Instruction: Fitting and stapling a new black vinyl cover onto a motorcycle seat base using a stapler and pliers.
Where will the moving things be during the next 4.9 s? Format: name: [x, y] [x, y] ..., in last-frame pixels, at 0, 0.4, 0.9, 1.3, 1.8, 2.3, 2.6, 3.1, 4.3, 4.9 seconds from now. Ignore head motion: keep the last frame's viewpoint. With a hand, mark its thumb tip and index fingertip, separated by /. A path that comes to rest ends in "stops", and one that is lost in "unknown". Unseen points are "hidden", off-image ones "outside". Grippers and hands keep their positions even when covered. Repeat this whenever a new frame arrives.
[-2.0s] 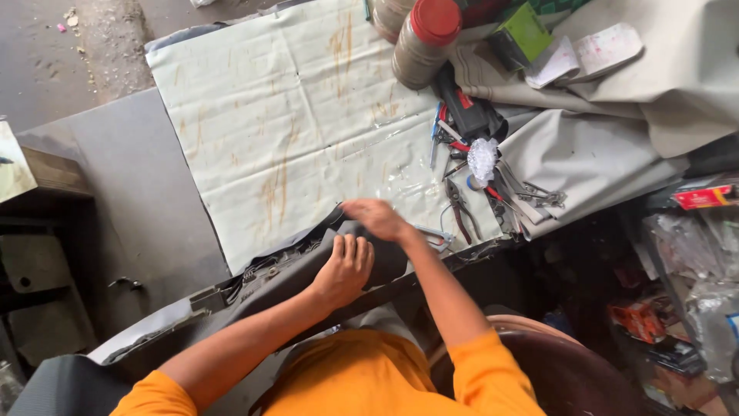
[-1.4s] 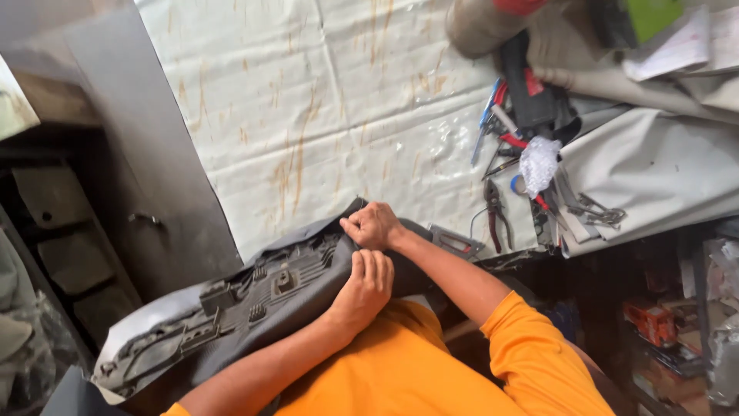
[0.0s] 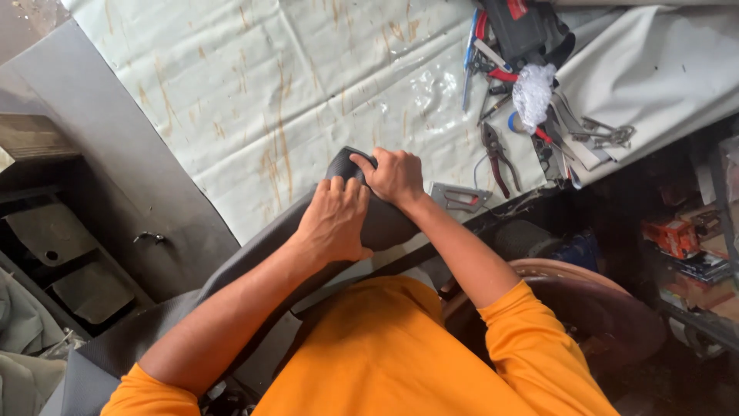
motorcycle seat with black vinyl cover: [248, 266] [238, 291] [256, 278] [261, 280] [250, 283] [251, 265] [255, 275] [247, 287] [269, 280] [256, 288]
metal staple gun: [460, 199] [460, 199] [460, 199] [460, 199] [460, 199] [460, 199] [460, 199] [460, 199] [448, 191] [393, 247]
left hand: [366, 252]/[352, 199] [378, 252]/[356, 184] [399, 238]/[370, 181] [400, 244]/[370, 200] [373, 283]/[381, 229] [403, 279]/[385, 240] [390, 252]/[364, 249] [383, 253]/[373, 257] [376, 253]/[314, 234] [370, 247]/[313, 236]
right hand: [353, 157]/[380, 169] [352, 169]/[375, 178] [352, 190]/[362, 189] [401, 247]/[390, 194] [393, 271]/[389, 237] [401, 232]/[397, 224] [402, 243]/[398, 235] [402, 240]/[394, 228] [447, 231]/[452, 182] [420, 237]/[411, 232]

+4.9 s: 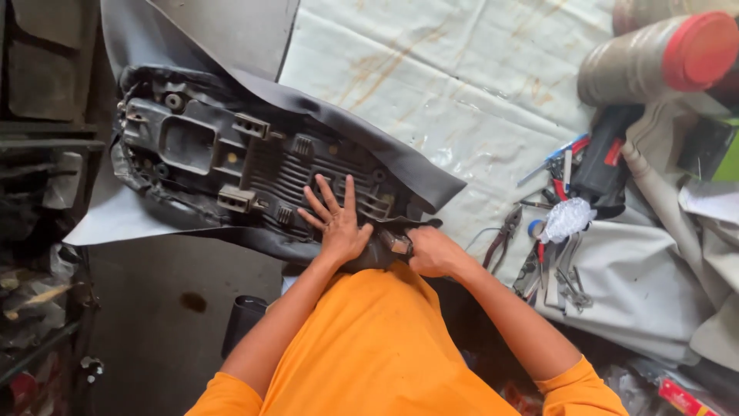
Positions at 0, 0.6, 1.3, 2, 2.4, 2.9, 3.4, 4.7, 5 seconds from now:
motorcycle seat with black vinyl cover: [266, 168] [253, 163] [262, 167] [264, 162] [258, 163] [286, 165] [318, 128] [411, 177] [421, 188]
metal staple gun: [396, 243] [385, 238] [429, 266] [402, 273] [399, 265] [483, 244] [487, 233] hidden hidden
left hand: [372, 225]/[347, 177] [374, 245]/[352, 183] [359, 256]/[351, 239] [374, 253]/[368, 244] [363, 270]/[370, 228] [293, 250]/[309, 213] [326, 179]/[359, 124] [343, 238]/[342, 209] [301, 148]/[284, 64]
right hand: [416, 254]/[411, 245] [400, 247]/[402, 234] [446, 291]/[444, 277] [410, 293]/[410, 281] [414, 287]/[413, 276] [462, 255]/[487, 252] [396, 216]/[377, 210] [416, 95]/[441, 89] [403, 119]/[425, 102]

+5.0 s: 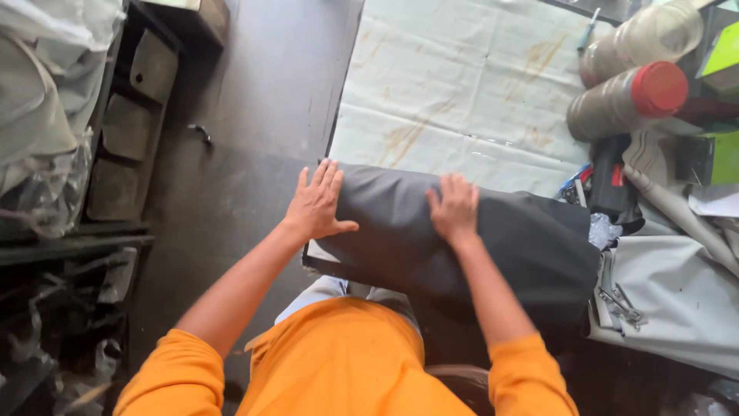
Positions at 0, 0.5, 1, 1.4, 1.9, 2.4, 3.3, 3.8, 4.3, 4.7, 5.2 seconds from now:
motorcycle seat with black vinyl cover: [456, 243] [468, 226] [458, 242] [463, 244] [456, 254] [462, 245] [460, 247] [458, 257] [467, 253] [458, 258] [463, 265]
left hand: [355, 228]/[337, 170] [377, 218]/[344, 160] [375, 201]/[333, 187] [370, 189]/[334, 199] [364, 188]/[333, 186] [367, 181]/[333, 184] [369, 181]/[338, 188] [400, 219]/[372, 196] [403, 211]/[372, 198] [401, 212]/[377, 178] [404, 202]/[379, 174]
right hand: [428, 192]/[442, 177] [371, 277]/[372, 250] [384, 250]/[381, 214] [385, 222]/[377, 191] [377, 210]/[373, 194] [386, 244]/[391, 219] [374, 195]/[377, 190] [384, 183]/[384, 181] [340, 284]/[350, 258] [391, 241]/[405, 214] [408, 217]/[406, 199]

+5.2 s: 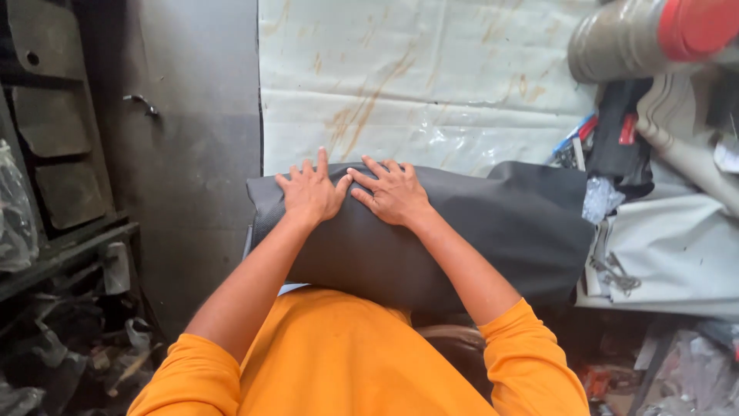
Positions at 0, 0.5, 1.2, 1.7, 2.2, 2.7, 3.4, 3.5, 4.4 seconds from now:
motorcycle seat with black vinyl cover: [421, 237] [436, 235] [434, 268] [338, 321] [337, 321] [339, 311] [343, 315] [336, 321] [347, 325]
left hand: [348, 177]/[316, 146] [331, 179]/[299, 178] [334, 234]/[301, 213] [305, 316]/[275, 286] [305, 316]/[276, 285] [298, 310]/[269, 280] [303, 311]/[288, 288] [302, 313]/[284, 287] [314, 306]/[293, 287]
right hand: [354, 194]/[352, 171] [334, 176]/[351, 155] [342, 231]/[378, 209] [301, 257]/[324, 271] [277, 263]/[299, 274] [286, 254]/[309, 258] [283, 259]/[312, 267] [291, 261]/[320, 279] [311, 272]/[327, 276]

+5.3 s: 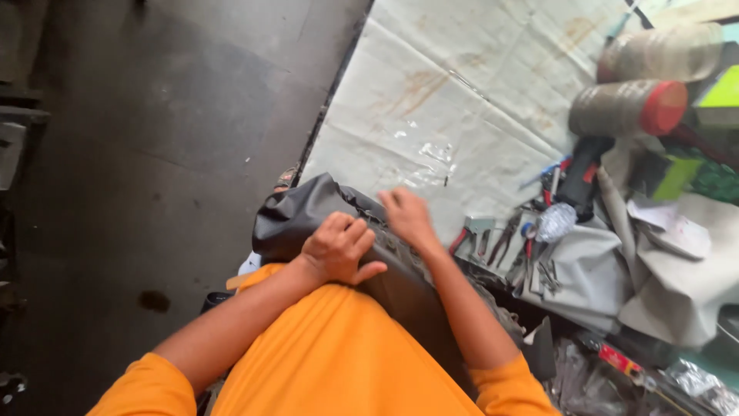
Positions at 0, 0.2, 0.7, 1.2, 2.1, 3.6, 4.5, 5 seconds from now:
motorcycle seat with black vinyl cover: [398, 283] [392, 302] [475, 260] [417, 188] [448, 176] [476, 173] [525, 176] [523, 178]
metal staple gun: [477, 236] [477, 236] [477, 236] [477, 236] [477, 236] hidden hidden [455, 254]
left hand: [388, 267]/[366, 238] [381, 271]/[358, 241] [354, 307]/[350, 285] [407, 271]/[404, 277] [414, 273]/[414, 261] [405, 290]/[409, 274] [440, 274]/[446, 235] [434, 270]/[445, 224]
right hand: [380, 197]/[389, 205] [397, 329]/[429, 284] [473, 328]/[468, 315] [457, 235]/[454, 221] [425, 258]/[429, 254] [418, 267]/[415, 257] [415, 252]/[415, 242] [440, 262]/[444, 260]

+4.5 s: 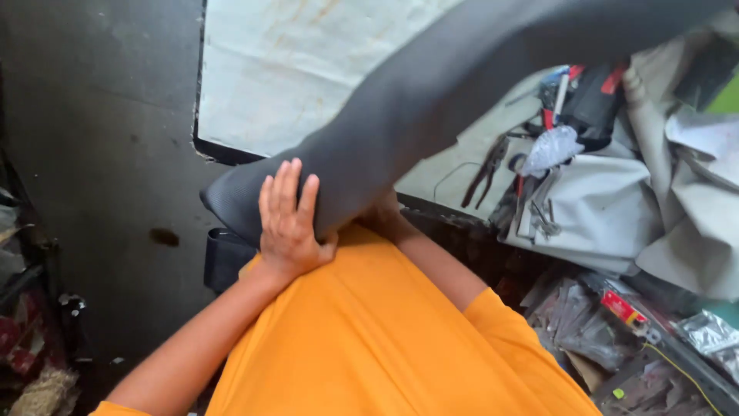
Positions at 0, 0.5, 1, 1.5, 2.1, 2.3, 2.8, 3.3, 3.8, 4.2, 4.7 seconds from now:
motorcycle seat with black vinyl cover: [433, 92] [428, 95] [440, 84] [424, 78] [423, 92] [433, 86] [442, 79] [430, 80] [454, 83] [422, 100] [381, 122]
metal staple gun: hidden [375, 207] [374, 200] [372, 194] [379, 186] [381, 188] [380, 194] [385, 180] [386, 186] [412, 201] [461, 193]
left hand: [333, 236]/[316, 186] [325, 231]/[314, 172] [327, 228]/[312, 171] [322, 224]/[308, 166] [318, 224]/[304, 174] [323, 222]/[307, 171] [320, 228]/[309, 174] [318, 221]/[305, 173] [327, 209]/[312, 166] [315, 208]/[304, 155] [298, 198]/[276, 134]
right hand: [341, 208]/[347, 195] [363, 218]/[377, 214] [360, 201]/[366, 195] [368, 206]/[379, 188] [386, 201]/[383, 187] [383, 195]/[384, 194] [389, 206]/[391, 192] [392, 193]/[392, 181] [378, 194]/[385, 187] [418, 215]/[422, 205] [360, 227]/[370, 214]

